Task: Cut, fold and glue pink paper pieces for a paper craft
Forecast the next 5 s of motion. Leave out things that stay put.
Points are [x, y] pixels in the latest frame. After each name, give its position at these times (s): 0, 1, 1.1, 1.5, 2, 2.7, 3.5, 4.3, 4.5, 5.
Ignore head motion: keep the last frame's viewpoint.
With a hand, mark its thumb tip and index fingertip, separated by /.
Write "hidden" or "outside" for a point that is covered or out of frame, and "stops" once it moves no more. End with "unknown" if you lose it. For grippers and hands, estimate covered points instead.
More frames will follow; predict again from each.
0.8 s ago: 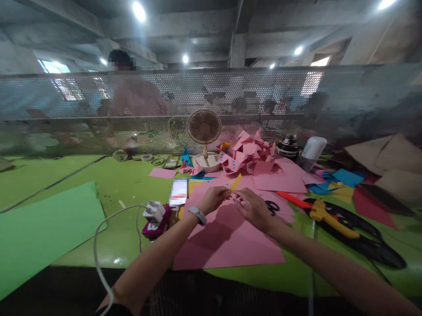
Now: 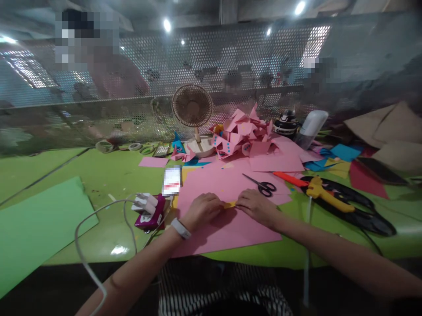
yellow paper strip: [229, 205] [229, 204] [229, 204] [227, 205] [231, 198] [231, 193] [228, 195] [233, 195] stops
left hand: [225, 209]/[229, 209] [222, 202]/[217, 207] [222, 202]/[215, 207] [215, 204]/[206, 208] [239, 229]/[234, 197] [242, 226]/[236, 192] unknown
right hand: [238, 207]/[236, 207] [237, 202]/[241, 204] [238, 202]/[242, 204] [237, 202]/[242, 203] [238, 197]/[243, 200] [235, 194]/[241, 196] [234, 194]/[239, 196] [239, 192]/[245, 194] [244, 192]/[249, 194] [250, 186]/[254, 191]

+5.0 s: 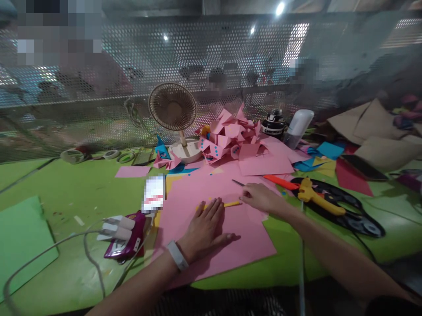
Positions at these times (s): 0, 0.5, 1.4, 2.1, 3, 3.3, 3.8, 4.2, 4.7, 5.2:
yellow paper strip: [225, 205] [223, 203] [215, 208] [211, 203] stops
left hand: [232, 239]/[227, 205] [233, 238]/[228, 204] [207, 241]/[203, 208] [212, 236]/[205, 205] [213, 237]/[205, 204] unknown
right hand: [241, 196]/[245, 200] [226, 231]/[222, 202] [236, 234]/[233, 202] [228, 222]/[225, 195] [206, 206]/[217, 206] [227, 203]/[237, 205] [217, 201]/[230, 204] [216, 204]/[228, 205] stops

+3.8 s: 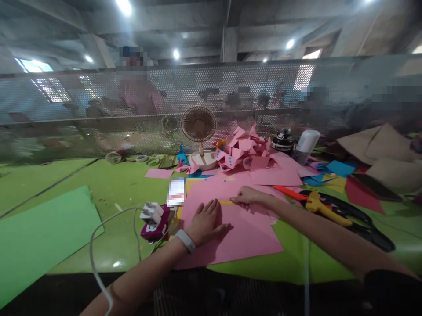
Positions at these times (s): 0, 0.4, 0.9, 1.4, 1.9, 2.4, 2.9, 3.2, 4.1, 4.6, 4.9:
yellow paper strip: [226, 202] [226, 202] [224, 203] [226, 202] [245, 199] [242, 198] [219, 197] [216, 198] [222, 194] [219, 194] [216, 195]
orange utility knife: [289, 193] [289, 193] [289, 193] [289, 193] [284, 190] [280, 187] [282, 189] [284, 191] [255, 194] [253, 199] [251, 200]
left hand: [229, 227]/[222, 204] [229, 203]/[221, 208] [221, 205]/[209, 212] [212, 206]/[200, 214] [229, 210]/[229, 198] [235, 226]/[234, 203] [215, 225]/[213, 204] [212, 221]/[211, 201] [231, 215]/[230, 196] [234, 214]/[232, 197] [230, 213]/[228, 197]
right hand: [231, 201]/[242, 205] [230, 204]/[240, 206] [228, 205]/[240, 206] [229, 204]/[241, 206] [261, 185]/[261, 187] [281, 189]/[281, 186] unknown

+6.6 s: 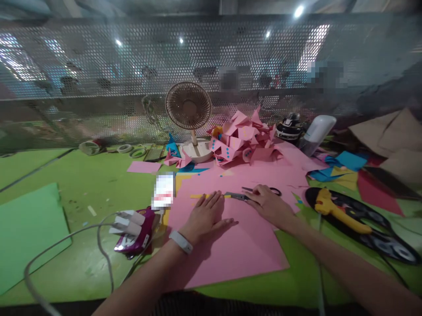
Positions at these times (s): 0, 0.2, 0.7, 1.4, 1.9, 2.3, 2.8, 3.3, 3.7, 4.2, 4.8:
yellow paper strip: [210, 196] [210, 196] [211, 196] [211, 196] [213, 196] [214, 196] [214, 197] [214, 197] [215, 197] [215, 197] [219, 200]

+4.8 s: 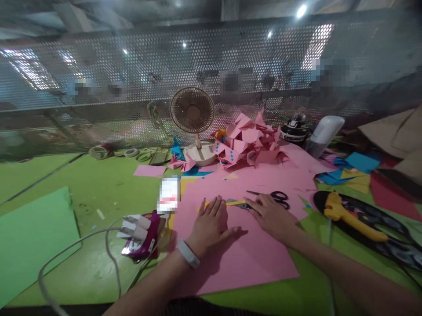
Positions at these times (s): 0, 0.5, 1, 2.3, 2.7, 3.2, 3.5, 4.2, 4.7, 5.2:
right hand: [253, 209]/[245, 199] [249, 211]/[245, 203] [250, 210]/[246, 207] [249, 212]/[244, 208] [250, 211]/[246, 205] [250, 211]/[246, 206] [249, 211]/[244, 206] [249, 211]/[244, 206] [252, 212]/[248, 206] [248, 215]/[243, 208]

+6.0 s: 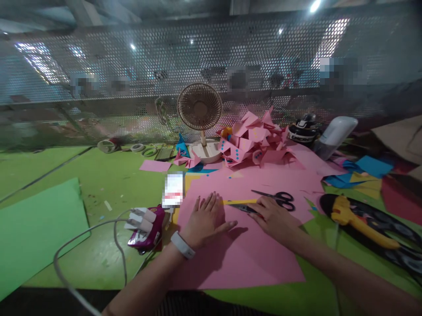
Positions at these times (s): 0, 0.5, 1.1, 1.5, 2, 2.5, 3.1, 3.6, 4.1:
left hand: [234, 227]/[225, 197] [236, 232]/[224, 199] [235, 232]/[223, 200] [236, 232]/[223, 200] [223, 209]/[219, 198] [213, 203]/[209, 204] [216, 202]/[211, 203] [222, 204]/[217, 203] [223, 203]/[222, 204]
right hand: [253, 213]/[247, 206] [249, 213]/[245, 207] [248, 214]/[245, 209] [244, 215]/[242, 209] [245, 215]/[243, 210] [244, 215]/[241, 209] [244, 215]/[240, 209] [248, 212]/[245, 205] [250, 212]/[246, 205]

